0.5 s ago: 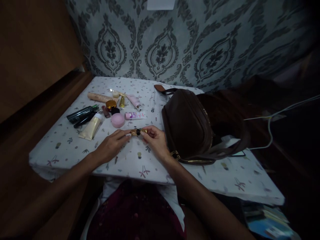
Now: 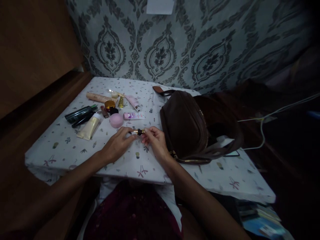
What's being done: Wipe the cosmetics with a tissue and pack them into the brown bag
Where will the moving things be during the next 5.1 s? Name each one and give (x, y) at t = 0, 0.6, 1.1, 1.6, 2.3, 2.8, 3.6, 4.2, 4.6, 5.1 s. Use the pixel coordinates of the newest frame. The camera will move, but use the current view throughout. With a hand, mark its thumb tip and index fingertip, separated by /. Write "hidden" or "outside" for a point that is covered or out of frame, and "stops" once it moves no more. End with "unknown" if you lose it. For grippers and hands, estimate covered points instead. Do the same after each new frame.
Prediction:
gold bottle with black band: (139, 132) (140, 128) (141, 130) (143, 138) (232, 121) (216, 130) (217, 128) (234, 116) (279, 99) (252, 137)
white tissue: (130, 135) (132, 139) (133, 137) (138, 137) hidden hidden hidden hidden hidden hidden
brown leather bag: (192, 127) (192, 127) (192, 127) (192, 127) (199, 127) (199, 125) (198, 125) stops
left hand: (129, 139)/(137, 137) (136, 130)/(135, 129) (134, 129)/(134, 121) (140, 124)/(143, 126) (180, 153)/(210, 147) (173, 153)/(214, 146) (173, 155)/(209, 148) (170, 156)/(208, 149) (172, 155)/(206, 151) (173, 154)/(208, 149)
right hand: (143, 128)/(145, 133) (141, 131)/(143, 130) (137, 134)/(139, 131) (138, 144)/(140, 139) (225, 129)/(229, 121) (222, 135)/(218, 135) (224, 133)/(220, 134) (235, 117)/(234, 114) (276, 81)/(275, 92) (235, 137)/(247, 144)

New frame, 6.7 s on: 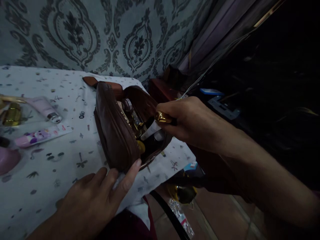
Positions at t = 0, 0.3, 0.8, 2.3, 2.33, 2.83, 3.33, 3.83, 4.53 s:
gold bottle with black band: (165, 119) (182, 108) (168, 120) (171, 137) (172, 137) (152, 143) hidden hidden (189, 135)
white cosmetic tube: (150, 131) (158, 124) (152, 131) (157, 145) (157, 145) hidden hidden hidden (164, 146)
right hand: (163, 122)/(168, 126) (172, 113)/(184, 122) (166, 123)/(176, 127) (163, 137)/(168, 145) (163, 137)/(166, 145) (152, 144)/(154, 151) (139, 145)/(131, 148) (137, 142)/(132, 145) (167, 140)/(170, 143)

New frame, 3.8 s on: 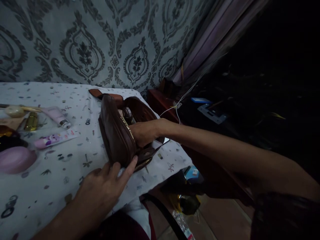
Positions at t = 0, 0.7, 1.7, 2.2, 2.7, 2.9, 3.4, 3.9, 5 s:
gold bottle with black band: hidden (175, 134) (162, 117) (148, 135) (146, 145) (147, 146) (153, 146) (140, 149) (145, 148)
white tissue: hidden hidden hidden (135, 192) (135, 192) (135, 193) (135, 193) (132, 178) (141, 184)
white cosmetic tube: hidden (156, 143) (135, 134) stops
left hand: (111, 179)/(136, 158) (111, 183)/(136, 161) (114, 182)/(138, 158) (132, 189)/(145, 162) (126, 190)/(145, 166) (127, 190)/(144, 167) (137, 184)/(143, 156) (142, 152)/(143, 150) (135, 183)/(143, 165)
right hand: (136, 143)/(131, 146) (158, 138)/(162, 142) (146, 99)/(145, 105) (143, 116)/(141, 124) (138, 141)/(139, 142) (140, 141)/(140, 143) (161, 127)/(160, 130) (147, 162)/(132, 136) (147, 151)/(137, 145)

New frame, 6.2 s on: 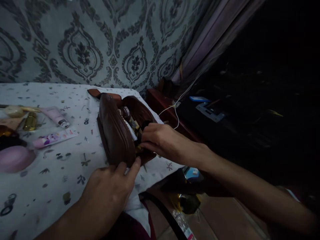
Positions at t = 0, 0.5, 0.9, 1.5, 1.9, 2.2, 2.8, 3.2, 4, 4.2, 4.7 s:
white cosmetic tube: (131, 131) (129, 121) (128, 115) (130, 106) (130, 105) (129, 105) (131, 106) hidden hidden hidden (126, 108)
left hand: (121, 177)/(139, 159) (116, 175)/(137, 156) (112, 173)/(135, 158) (114, 174)/(137, 158) (118, 175)/(137, 156) (119, 176)/(138, 155) (118, 178)/(138, 156) (119, 176)/(137, 155) (122, 177)/(137, 156) stops
right hand: (139, 145)/(145, 148) (135, 136)/(131, 133) (138, 127)/(130, 120) (134, 113)/(132, 114) (132, 114)/(131, 114) (126, 119)/(125, 119) (128, 120)/(126, 119) (127, 109)/(127, 109) (128, 111)/(128, 111) (129, 112)/(128, 112) (130, 115)/(132, 117)

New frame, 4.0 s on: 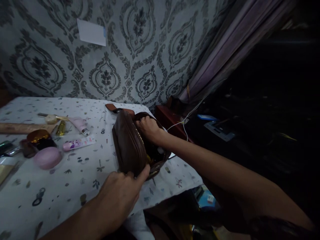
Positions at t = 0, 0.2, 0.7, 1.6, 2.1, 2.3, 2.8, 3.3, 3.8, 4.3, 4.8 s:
left hand: (134, 186)/(148, 167) (133, 186)/(148, 167) (133, 187)/(146, 167) (132, 186)/(148, 166) (121, 173)/(146, 156) (121, 172)/(145, 157) (123, 172)/(143, 157) (123, 175)/(139, 158) (124, 172)/(139, 156) stops
right hand: (141, 125)/(140, 125) (142, 125)/(140, 125) (143, 129)/(143, 130) (146, 120)/(144, 119) (152, 146)/(151, 148) (158, 168)/(153, 168) (165, 176)/(155, 174) (156, 178)/(152, 165) (148, 159)/(155, 165) (144, 158)/(141, 154) (144, 160)/(143, 158)

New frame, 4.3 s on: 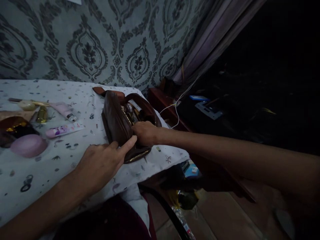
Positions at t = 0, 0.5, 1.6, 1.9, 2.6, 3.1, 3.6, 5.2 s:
right hand: (136, 140)/(133, 136) (136, 141)/(135, 140) (152, 151)/(145, 148) (151, 149)/(145, 146) (146, 159)/(141, 163) (150, 169)/(143, 166) (155, 138)/(145, 135) (134, 134)/(130, 140)

